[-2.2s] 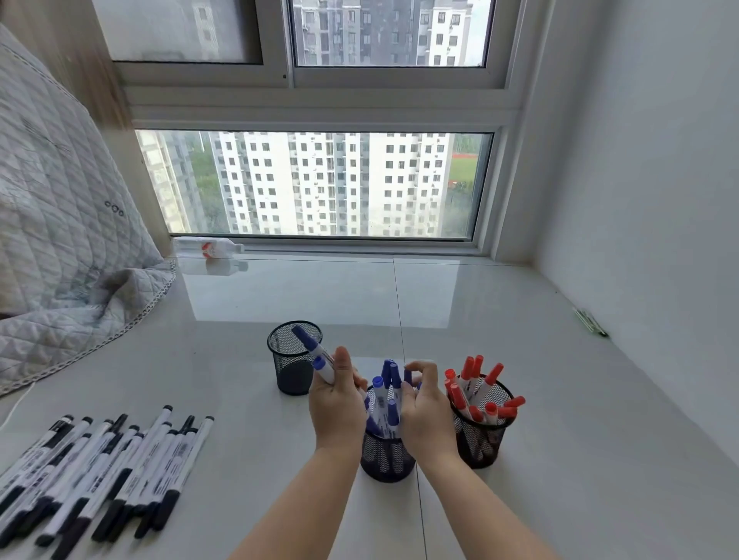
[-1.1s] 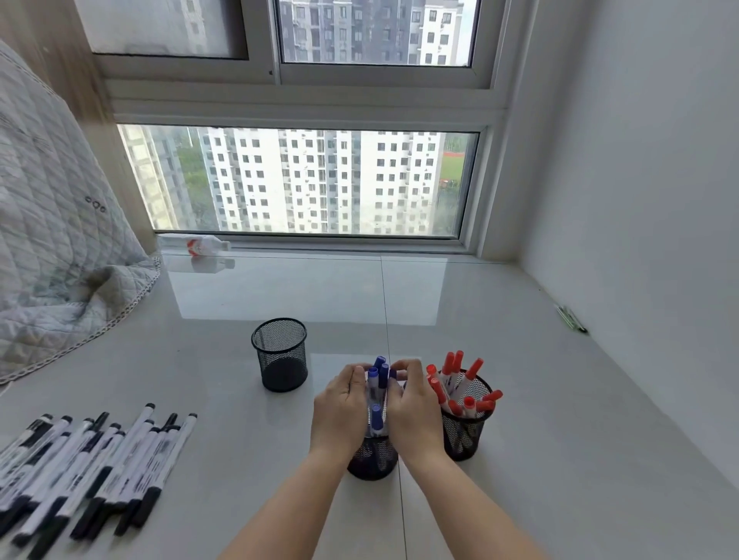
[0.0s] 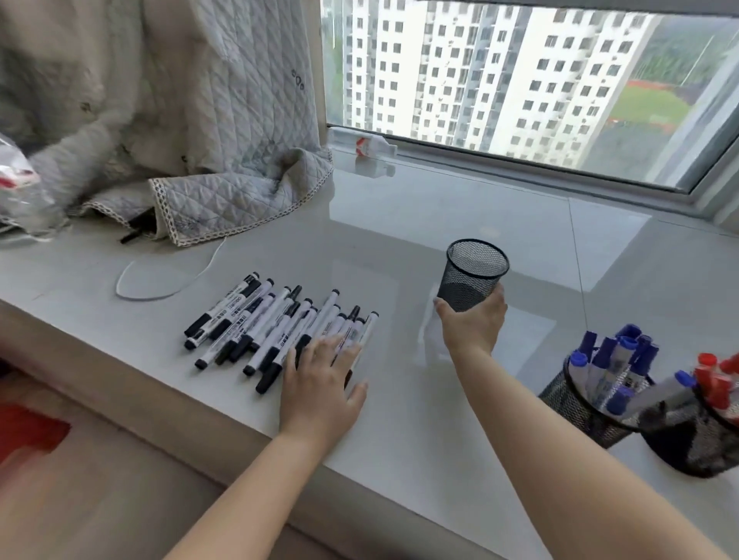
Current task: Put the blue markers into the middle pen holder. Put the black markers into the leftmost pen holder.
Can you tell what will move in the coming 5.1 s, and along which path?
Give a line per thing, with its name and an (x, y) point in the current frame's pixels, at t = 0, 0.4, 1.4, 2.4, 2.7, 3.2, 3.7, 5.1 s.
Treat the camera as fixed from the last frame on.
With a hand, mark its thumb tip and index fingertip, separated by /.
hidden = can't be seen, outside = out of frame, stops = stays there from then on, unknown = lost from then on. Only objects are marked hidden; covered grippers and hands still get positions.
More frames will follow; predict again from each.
black mesh pen holder: (471, 277) (470, 278) (475, 381) stops
bunch of black markers: (312, 333) (312, 333) (313, 335) (328, 342) (325, 337) (359, 287) (417, 286) (465, 351)
bunch of black markers: (357, 341) (357, 341) (357, 341) (377, 342) (383, 343) (442, 299) (518, 304) (506, 360)
left hand: (363, 378)/(357, 341) (356, 374)/(356, 342) (309, 339)/(305, 313) (334, 335)/(321, 326) (331, 338)/(316, 335) (380, 292)/(370, 302) (452, 266)/(442, 285) (467, 319)/(444, 265)
right hand: (437, 297)/(495, 283) (439, 288)/(494, 284) (421, 350)/(455, 312) (375, 348)/(388, 338) (382, 357)/(391, 354) (409, 297)/(415, 311) (492, 287)/(481, 299) (517, 327)/(518, 308)

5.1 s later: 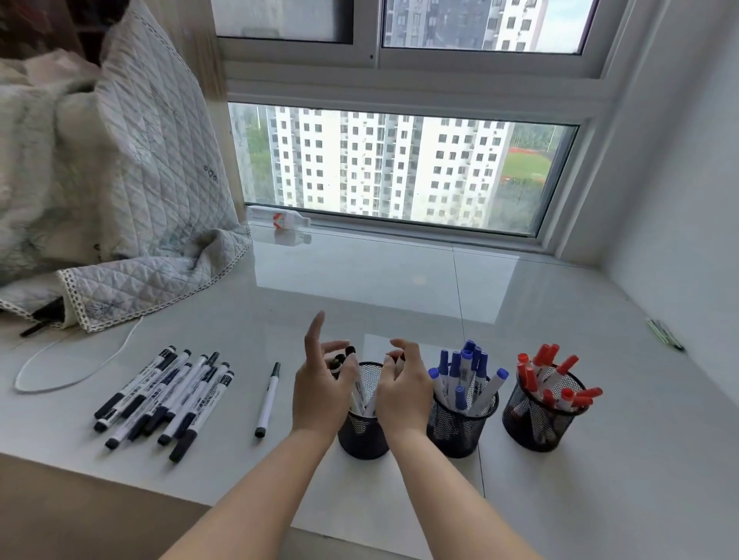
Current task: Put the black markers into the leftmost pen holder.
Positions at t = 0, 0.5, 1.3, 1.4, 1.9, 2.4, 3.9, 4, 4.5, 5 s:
bunch of black markers: (162, 398) (162, 398) (165, 394) (167, 393) (181, 387) (189, 378) (301, 313) (303, 317) (303, 318) (280, 314)
bunch of black markers: (202, 412) (202, 412) (202, 412) (202, 412) (222, 403) (241, 383) (401, 344) (397, 342) (395, 369) (385, 382)
left hand: (351, 355)/(327, 315) (316, 362)/(315, 343) (180, 391)/(161, 379) (183, 392)/(161, 380) (197, 391)/(169, 379) (185, 397)/(170, 389) (337, 325)/(326, 340) (340, 326)/(328, 342) (339, 325)/(332, 346) (312, 308)/(308, 322)
right hand: (391, 356)/(391, 341) (335, 363)/(340, 336) (242, 396)/(251, 380) (229, 392)/(246, 377) (212, 395)/(240, 371) (247, 396)/(258, 384) (372, 340)/(375, 353) (371, 337)/(373, 355) (370, 372)/(374, 386) (381, 359)/(379, 348)

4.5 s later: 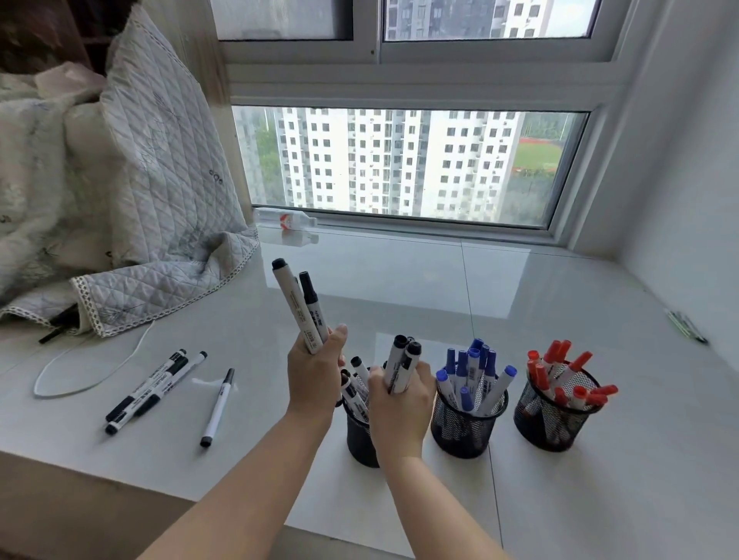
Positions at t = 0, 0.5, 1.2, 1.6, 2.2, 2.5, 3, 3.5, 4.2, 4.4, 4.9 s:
bunch of black markers: (306, 320) (282, 317) (329, 371) (334, 372) (359, 386) (353, 394) stops
bunch of black markers: (400, 369) (390, 383) (392, 395) (390, 396) (388, 390) (382, 400) stops
pair of black markers: (147, 390) (147, 390) (147, 390) (147, 390) (147, 390) (147, 390) (147, 390) (156, 377) (172, 393) (170, 394) (166, 401)
left hand: (342, 326)/(335, 348) (313, 310)/(310, 324) (359, 373)/(356, 370) (362, 368)/(365, 370) (347, 349)/(366, 364) (336, 365)/(354, 347) (223, 373)/(224, 365) (161, 372)/(144, 370) (173, 393)/(165, 403) (172, 397)/(164, 414) (170, 408)/(171, 423)
right hand: (375, 373)/(379, 387) (386, 359)/(383, 348) (386, 368)/(383, 376) (386, 369)/(383, 377) (371, 364)/(374, 358) (382, 362)/(379, 350) (254, 390)/(254, 368) (220, 402)/(243, 397) (193, 382)/(222, 370) (184, 390)/(220, 374) (236, 419)/(240, 414)

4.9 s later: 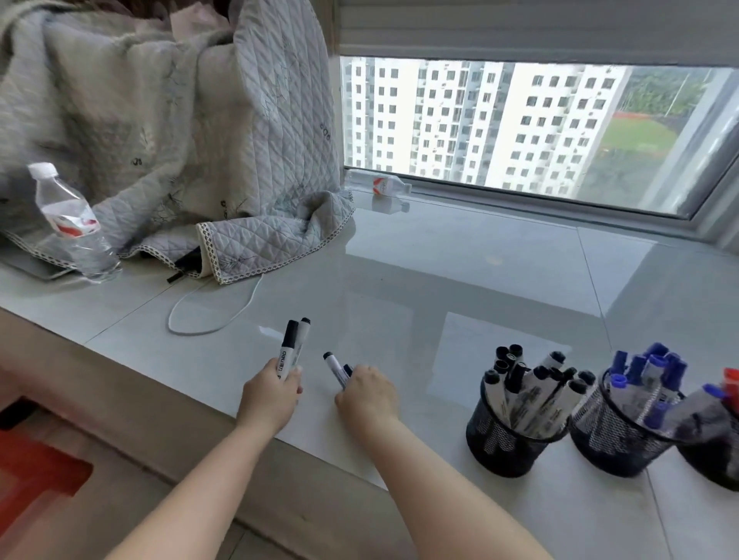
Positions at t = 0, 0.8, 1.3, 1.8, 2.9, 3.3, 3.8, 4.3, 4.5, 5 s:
pair of black markers: (290, 356) (462, 328) (489, 360) (530, 396) (560, 435) (560, 435) hidden hidden hidden hidden
pair of black markers: (342, 374) (657, 342) (599, 380) (625, 408) (610, 445) (610, 445) hidden hidden hidden hidden
black-capped white marker: hidden hidden hidden hidden (563, 439) (566, 438) (597, 424) (525, 301) (466, 319) (444, 332)
black-capped white marker: hidden hidden hidden hidden (601, 441) (599, 441) (631, 410) (711, 312) (734, 313) (704, 376)
left hand: (294, 364)/(295, 378) (492, 324)/(477, 347) (513, 345)/(524, 357) (565, 400)/(556, 365) (571, 437)/(554, 377) (569, 427)/(557, 394) (588, 383)/(586, 379) (458, 319)/(465, 328) (473, 336)/(473, 340) (493, 350)/(497, 346)
right hand: (353, 384)/(354, 380) (633, 324)/(576, 332) (560, 363)/(566, 365) (584, 400)/(613, 373) (605, 428)/(620, 402) (588, 405)/(582, 383) (629, 367)/(633, 361) outside (722, 351)/(717, 345) (642, 375)/(633, 392)

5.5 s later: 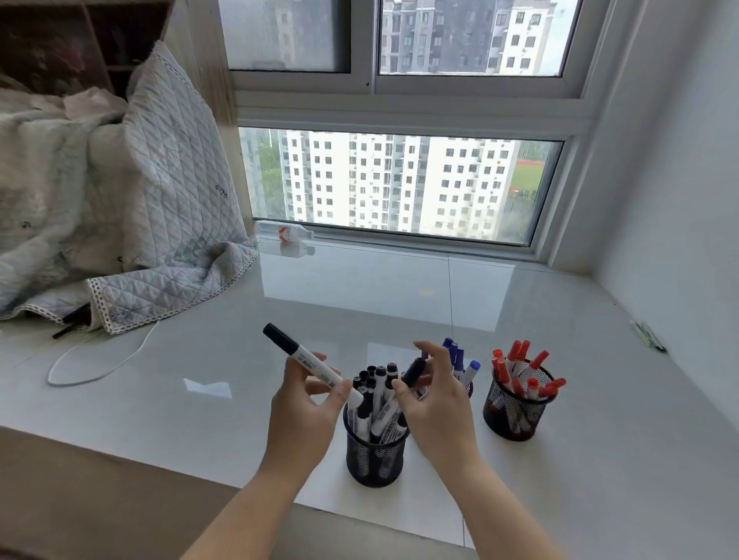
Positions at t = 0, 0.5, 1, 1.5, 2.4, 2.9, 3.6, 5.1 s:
black-capped white marker: (312, 364) (330, 396) (353, 417) (361, 417) hidden hidden hidden hidden
black-capped white marker: (398, 395) (382, 414) (389, 419) (389, 419) hidden hidden hidden hidden
black-capped white marker: hidden hidden hidden hidden (356, 404) (316, 345) (298, 341) (344, 383)
black-capped white marker: hidden hidden hidden (411, 415) (413, 398) (460, 315) (429, 375) (395, 429)
left hand: (349, 377)/(330, 362) (345, 398)/(333, 392) (368, 423)/(359, 413) (367, 395)/(357, 367) (372, 384)/(363, 381) (279, 326)/(285, 344) (328, 359)/(330, 352) (355, 379)/(334, 371)
right hand: (393, 378)/(409, 347) (390, 405)/(386, 394) (394, 412)/(404, 380) (391, 416)/(396, 392) (415, 371)/(415, 373) (484, 339)/(483, 341) (413, 374)/(410, 395) (400, 395)/(392, 404)

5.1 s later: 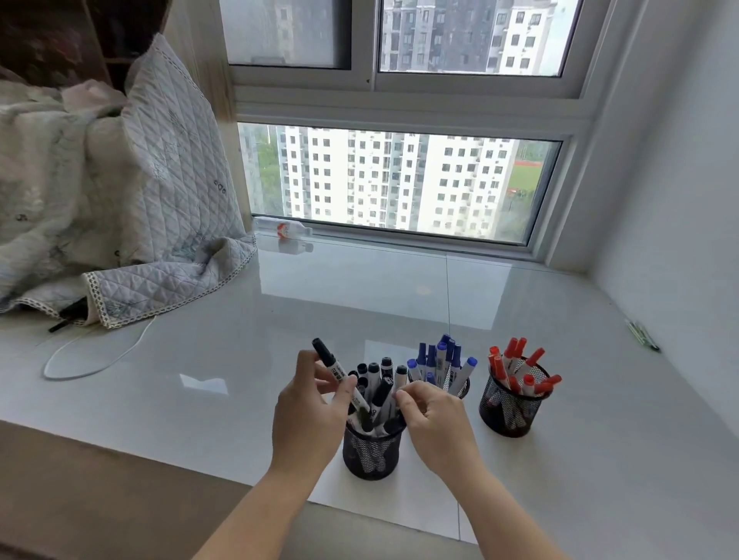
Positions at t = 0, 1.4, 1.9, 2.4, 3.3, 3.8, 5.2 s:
black-capped white marker: hidden (364, 396) (358, 340) (307, 306) (322, 366) (323, 364) (368, 390)
black-capped white marker: hidden (396, 387) (410, 350) (451, 283) (408, 377) (394, 394) (396, 405)
left hand: (354, 374)/(333, 366) (374, 378)/(365, 371) (359, 300)/(348, 304) (295, 331)/(301, 332) (355, 381)/(336, 363) (353, 382)/(285, 312) (377, 388)/(360, 344)
right hand: (398, 390)/(390, 399) (394, 369)/(390, 361) (404, 314)/(411, 312) (456, 314)/(454, 315) (400, 367)/(405, 362) (393, 376)/(389, 358) (398, 378)/(389, 371)

